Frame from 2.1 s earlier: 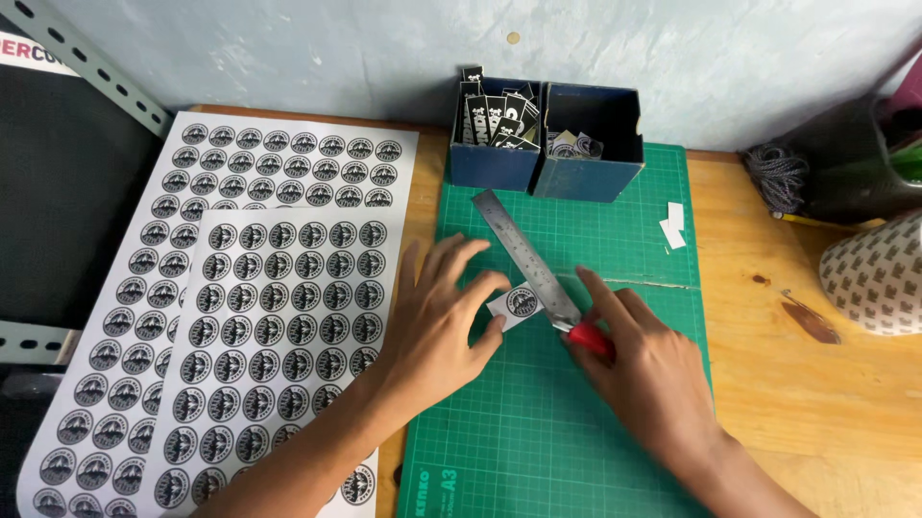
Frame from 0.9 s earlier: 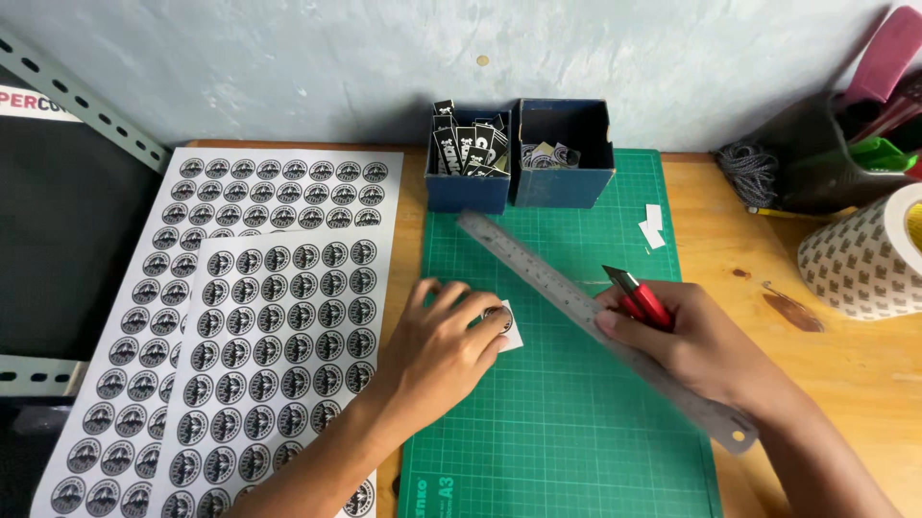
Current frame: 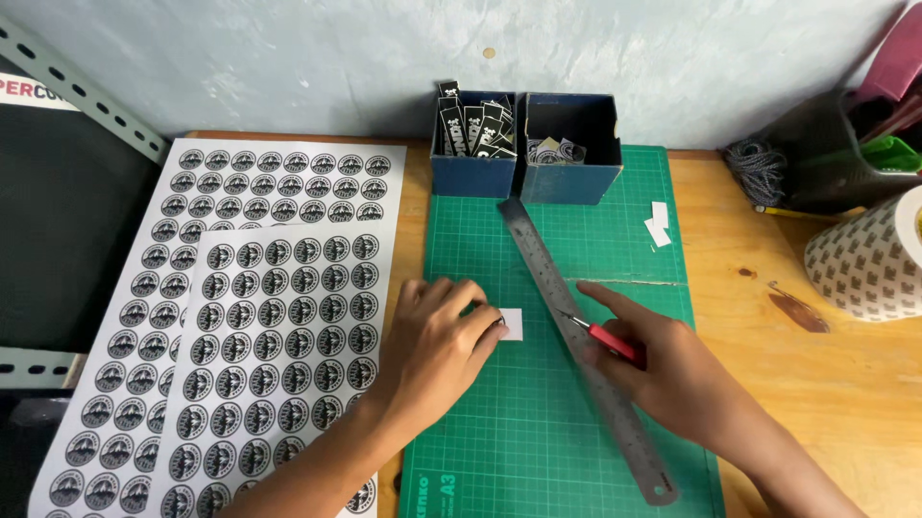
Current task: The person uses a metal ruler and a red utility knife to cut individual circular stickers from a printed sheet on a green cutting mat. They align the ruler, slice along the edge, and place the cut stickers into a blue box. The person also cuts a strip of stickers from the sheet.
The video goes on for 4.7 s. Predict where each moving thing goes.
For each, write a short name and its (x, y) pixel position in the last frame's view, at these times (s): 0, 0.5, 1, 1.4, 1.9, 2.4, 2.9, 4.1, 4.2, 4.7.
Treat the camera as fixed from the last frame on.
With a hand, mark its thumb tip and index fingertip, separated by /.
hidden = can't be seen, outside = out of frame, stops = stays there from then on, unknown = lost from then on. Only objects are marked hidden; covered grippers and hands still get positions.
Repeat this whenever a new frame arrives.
metal ruler: (583, 345) (571, 348) (590, 348) (595, 348) (592, 346) (585, 346) (568, 344) (532, 350) stops
red utility knife: (617, 344) (607, 358) (630, 348) (632, 344) (628, 344) (621, 348) (605, 351) (592, 353) stops
single sticker with round logo: (503, 324) (508, 316) (515, 319) (523, 330) (528, 310) (533, 308) (530, 311) (543, 305) stops
left hand: (504, 324)/(495, 320) (506, 321)/(515, 299) (499, 321)/(510, 305) (499, 328)/(526, 307) (487, 328)/(535, 317) (514, 344)/(532, 313) (508, 341)/(524, 316) (546, 359)/(516, 294) (546, 359)/(515, 294) (546, 370)/(515, 293)
right hand: (587, 355)/(577, 290) (586, 373)/(565, 300) (602, 366)/(578, 325) (604, 362)/(580, 324) (604, 360)/(579, 323) (596, 364)/(571, 327) (584, 361)/(567, 322) (551, 373)/(542, 310) stops

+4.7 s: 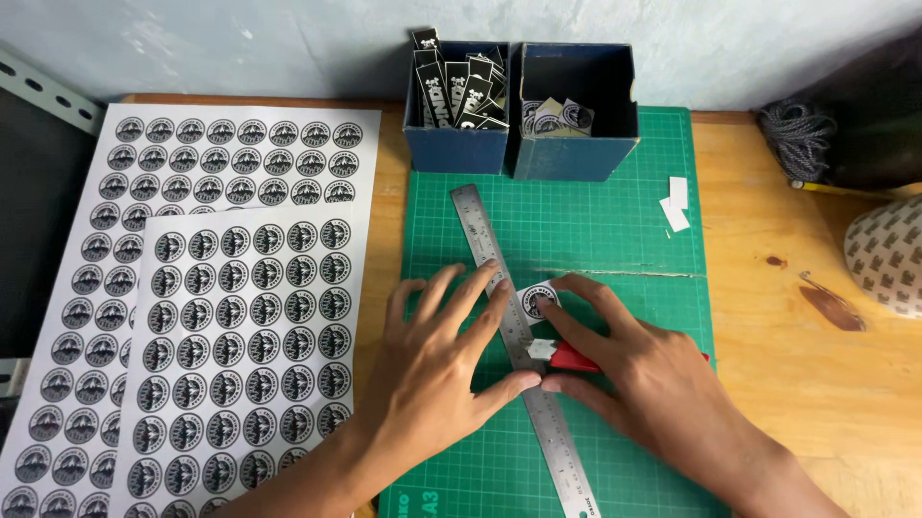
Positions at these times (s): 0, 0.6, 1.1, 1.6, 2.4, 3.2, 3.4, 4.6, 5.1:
red utility knife: (591, 358) (619, 352) (625, 366) (617, 323) (591, 319) (588, 318) (587, 318) (583, 328) (602, 323)
left hand: (538, 378)/(505, 290) (540, 374)/(510, 303) (546, 380)/(509, 313) stops
right hand: (543, 383)/(539, 305) (609, 356)/(561, 304) (613, 363)/(571, 326) (597, 339)/(582, 273) (553, 342)/(567, 278) (550, 338)/(566, 281) (548, 338)/(565, 281) (551, 340)/(550, 283) (582, 342)/(572, 283)

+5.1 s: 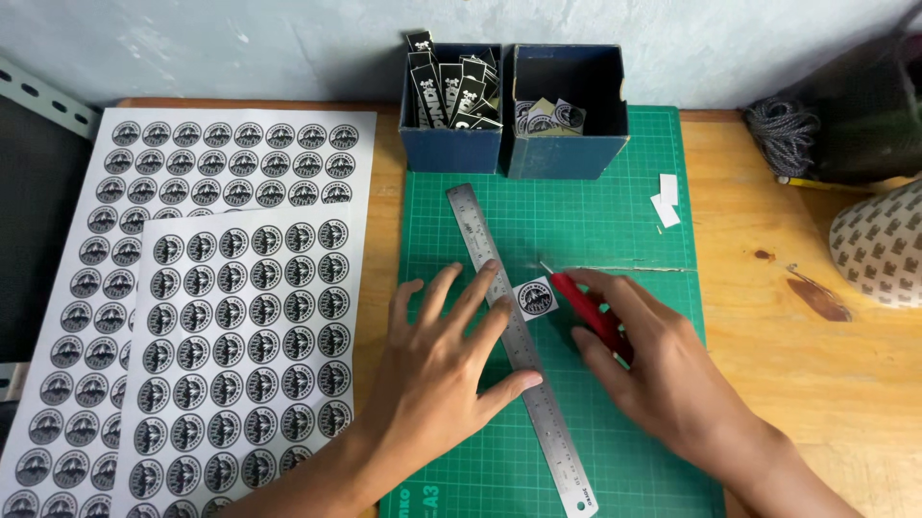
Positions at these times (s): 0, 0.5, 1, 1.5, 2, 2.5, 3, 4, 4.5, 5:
metal ruler: (519, 345) (516, 352) (514, 351) (515, 355) (511, 369) (508, 378) (509, 381) (541, 373) (542, 380) (512, 375)
red utility knife: (594, 317) (552, 324) (547, 335) (582, 372) (604, 269) (637, 278) stops
small white paper offcut: hidden hidden hidden hidden (511, 307) (507, 305) (507, 307) (649, 221) (663, 201) (663, 201)
left hand: (541, 374)/(507, 308) (538, 375)/(503, 314) (536, 375)/(505, 314) (537, 377)/(503, 315) (539, 381)/(492, 320) (520, 354)/(490, 310) (512, 349)/(495, 292) (531, 352)/(530, 312) (529, 346)/(531, 316) (524, 344)/(525, 304)
right hand: (575, 336)/(564, 278) (555, 348)/(539, 284) (542, 365)/(532, 292) (577, 391)/(555, 329) (603, 288)/(597, 245) (511, 324)/(505, 294) (517, 315)/(508, 303) (648, 223)/(650, 219) (581, 295)/(585, 276) (543, 324)/(540, 265)

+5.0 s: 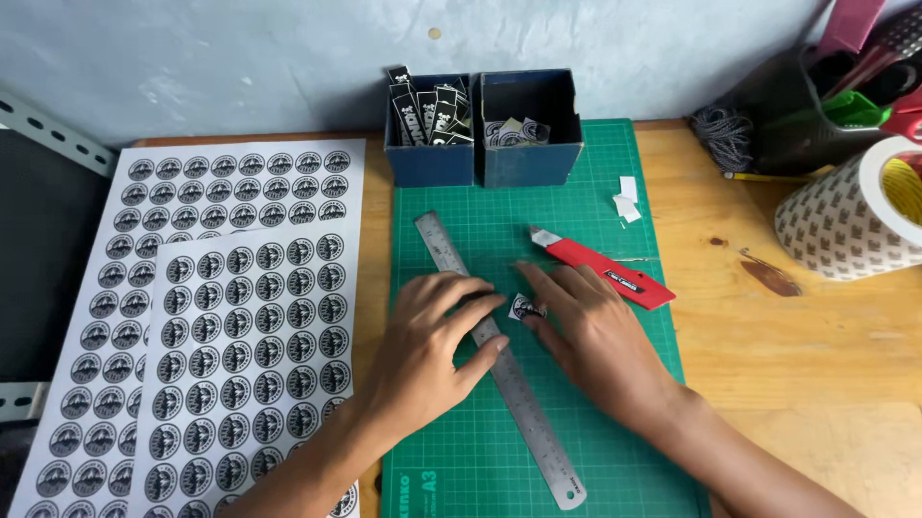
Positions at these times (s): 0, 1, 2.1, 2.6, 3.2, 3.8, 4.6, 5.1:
metal ruler: (497, 355) (497, 355) (497, 355) (479, 351) (497, 355) (482, 350) stops
single sticker with round logo: (524, 308) (505, 310) (512, 118) hidden hidden hidden hidden hidden
smaller printed sticker sheet: (242, 370) (242, 370) (242, 370) (242, 370) (242, 370) (227, 388) (243, 371) (248, 368)
left hand: (506, 335)/(504, 299) (490, 316)/(480, 333) (490, 324)/(480, 315) (440, 300)/(458, 283) (386, 293)/(411, 240) (355, 247)/(347, 217) (339, 251)/(305, 216) (365, 293)/(348, 244)
right hand: (525, 319)/(518, 265) (539, 296)/(523, 279) (563, 100)/(561, 108) (487, 354)/(487, 320) (479, 355)/(477, 318) (353, 427)/(350, 382) (354, 400)/(335, 366) (389, 403)/(350, 362)

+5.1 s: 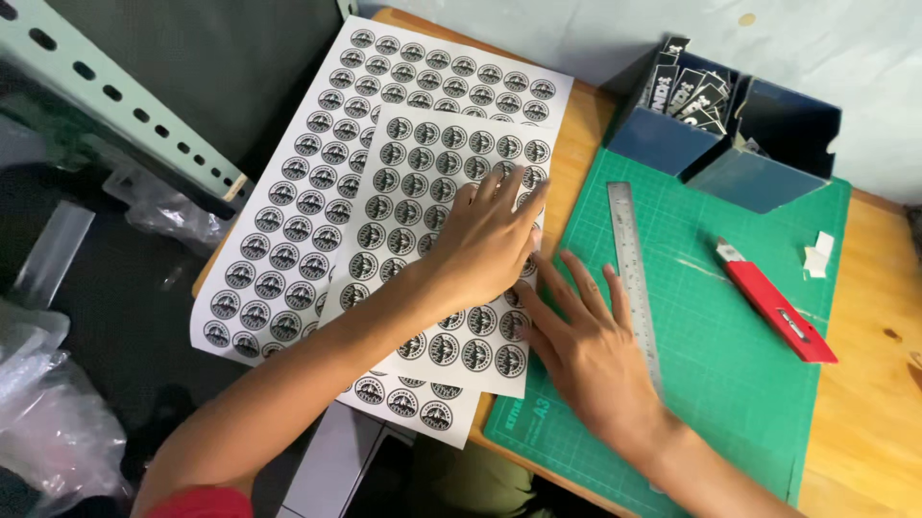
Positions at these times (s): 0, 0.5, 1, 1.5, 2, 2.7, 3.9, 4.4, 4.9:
metal ruler: (640, 324) (640, 324) (650, 329) (678, 316) (673, 344) (658, 321) stops
red utility knife: (777, 304) (777, 304) (777, 304) (777, 304) (777, 304) (775, 295) (692, 375) stops
smaller printed sticker sheet: (439, 242) (437, 252) (520, 315) (561, 341) (588, 348) (601, 328) (588, 326) stops
left hand: (536, 230)/(546, 180) (530, 265)/(531, 206) (591, 338)/(603, 267) (625, 367)/(626, 285) (613, 329)/(631, 265) (664, 353)/(646, 237) (654, 364)/(661, 228) stops
right hand: (523, 332)/(512, 280) (530, 349)/(524, 284) (646, 362)/(679, 289) (681, 354)/(701, 281) (673, 367)/(676, 307) (759, 309)/(777, 289) (661, 375)/(659, 314) stops

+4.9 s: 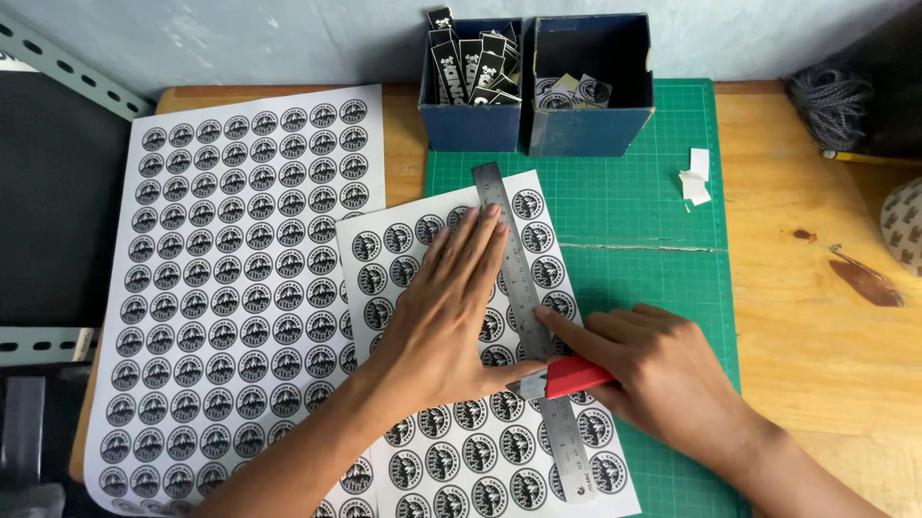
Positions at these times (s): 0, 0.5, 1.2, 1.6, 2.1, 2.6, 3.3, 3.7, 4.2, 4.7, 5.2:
red utility knife: (583, 374) (635, 323) (600, 398) (599, 395) (600, 396) (601, 394) (635, 340) (626, 345) (606, 368) stops
right hand: (561, 376)/(540, 311) (606, 323)/(586, 274) (572, 433)/(557, 339) (571, 435)/(557, 337) (570, 431)/(557, 339) (574, 429)/(556, 339) (624, 348)/(595, 298) (614, 348)/(587, 295) (573, 395)/(565, 314) stops

